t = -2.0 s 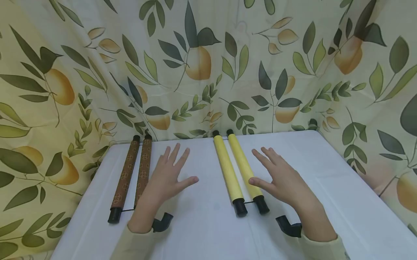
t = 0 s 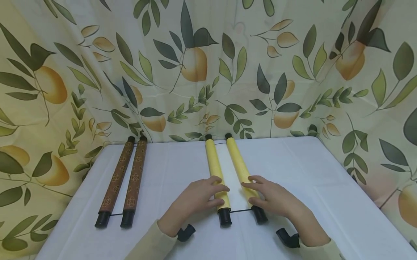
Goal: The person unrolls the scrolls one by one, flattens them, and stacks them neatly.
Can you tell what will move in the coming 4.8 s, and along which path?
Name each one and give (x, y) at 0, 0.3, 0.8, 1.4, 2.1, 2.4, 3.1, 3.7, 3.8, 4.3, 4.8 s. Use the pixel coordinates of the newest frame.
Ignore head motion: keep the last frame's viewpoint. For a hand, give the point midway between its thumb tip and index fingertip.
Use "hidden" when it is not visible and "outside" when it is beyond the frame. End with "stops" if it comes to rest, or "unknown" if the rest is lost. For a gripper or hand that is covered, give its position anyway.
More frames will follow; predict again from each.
left hand: (234, 196) (232, 196) (229, 196) (228, 199) (228, 197) (225, 196) (220, 195) (216, 195) (216, 195) (215, 192) (211, 192)
right hand: (252, 192) (255, 192) (256, 190) (248, 193) (251, 196) (252, 198) (254, 196) (257, 195) (257, 194) (260, 194) (262, 194)

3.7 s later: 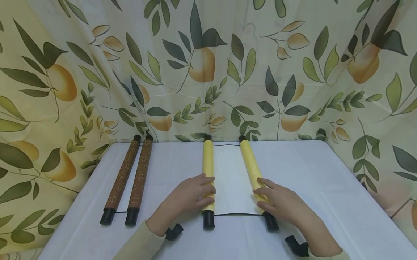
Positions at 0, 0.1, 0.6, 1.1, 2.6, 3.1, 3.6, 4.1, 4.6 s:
left hand: (221, 197) (221, 197) (220, 193) (216, 193) (209, 185) (203, 184) (202, 183) (201, 185) (202, 186)
right hand: (262, 199) (263, 198) (266, 198) (267, 198) (274, 195) (274, 197) (275, 195) (277, 195) (279, 193)

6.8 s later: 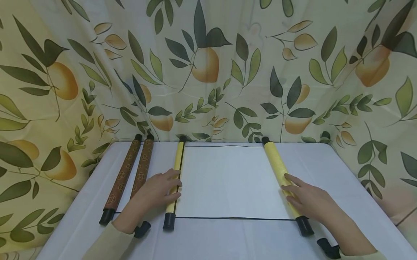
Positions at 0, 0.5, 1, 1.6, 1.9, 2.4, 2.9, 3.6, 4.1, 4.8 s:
left hand: (188, 190) (187, 192) (184, 191) (180, 191) (179, 192) (179, 192) (180, 192) (139, 175) (130, 179) (131, 177)
right hand: (291, 194) (291, 195) (293, 196) (297, 197) (301, 194) (308, 195) (318, 196) (276, 187) (212, 181) (145, 179)

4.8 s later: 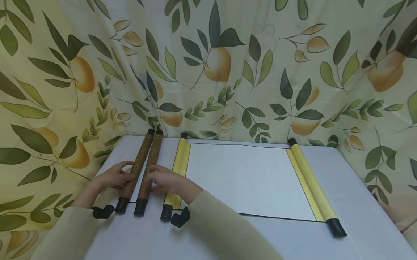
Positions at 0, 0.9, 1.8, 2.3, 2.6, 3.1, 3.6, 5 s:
brown patterned scroll: (143, 170) (172, 161) (222, 162) stops
left hand: (141, 169) (176, 161) (223, 153) (219, 152) (218, 151) (216, 149) (213, 148) (208, 147)
right hand: (155, 172) (185, 156) (239, 154) (240, 156) (239, 155) (242, 154) (244, 155) (249, 156)

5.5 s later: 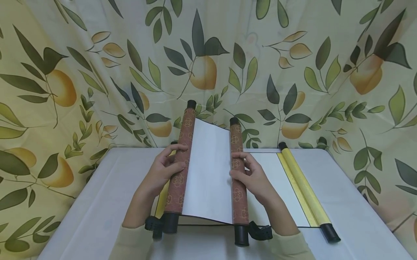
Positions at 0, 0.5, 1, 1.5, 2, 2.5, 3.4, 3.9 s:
brown patterned scroll: (210, 171) (210, 171) (209, 170) (207, 169) (207, 170) (205, 171) (203, 170) (201, 168)
left hand: (193, 155) (192, 155) (189, 154) (188, 153) (186, 153) (183, 151) (177, 149) (174, 148)

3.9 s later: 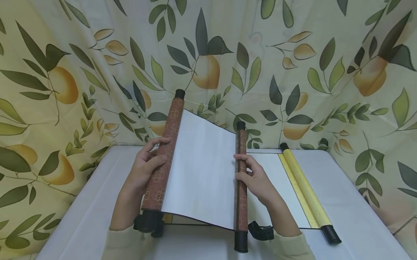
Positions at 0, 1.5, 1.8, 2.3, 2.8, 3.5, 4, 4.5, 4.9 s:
brown patterned scroll: (203, 168) (199, 168) (198, 167) (196, 167) (201, 169) (220, 178) (221, 181) (224, 184) (224, 184)
left hand: (176, 148) (167, 146) (165, 145) (161, 144) (166, 149) (182, 167) (183, 170) (183, 173) (180, 172)
right hand: (242, 165) (243, 165) (243, 165) (244, 165) (249, 164) (269, 163) (274, 165) (277, 168) (280, 169)

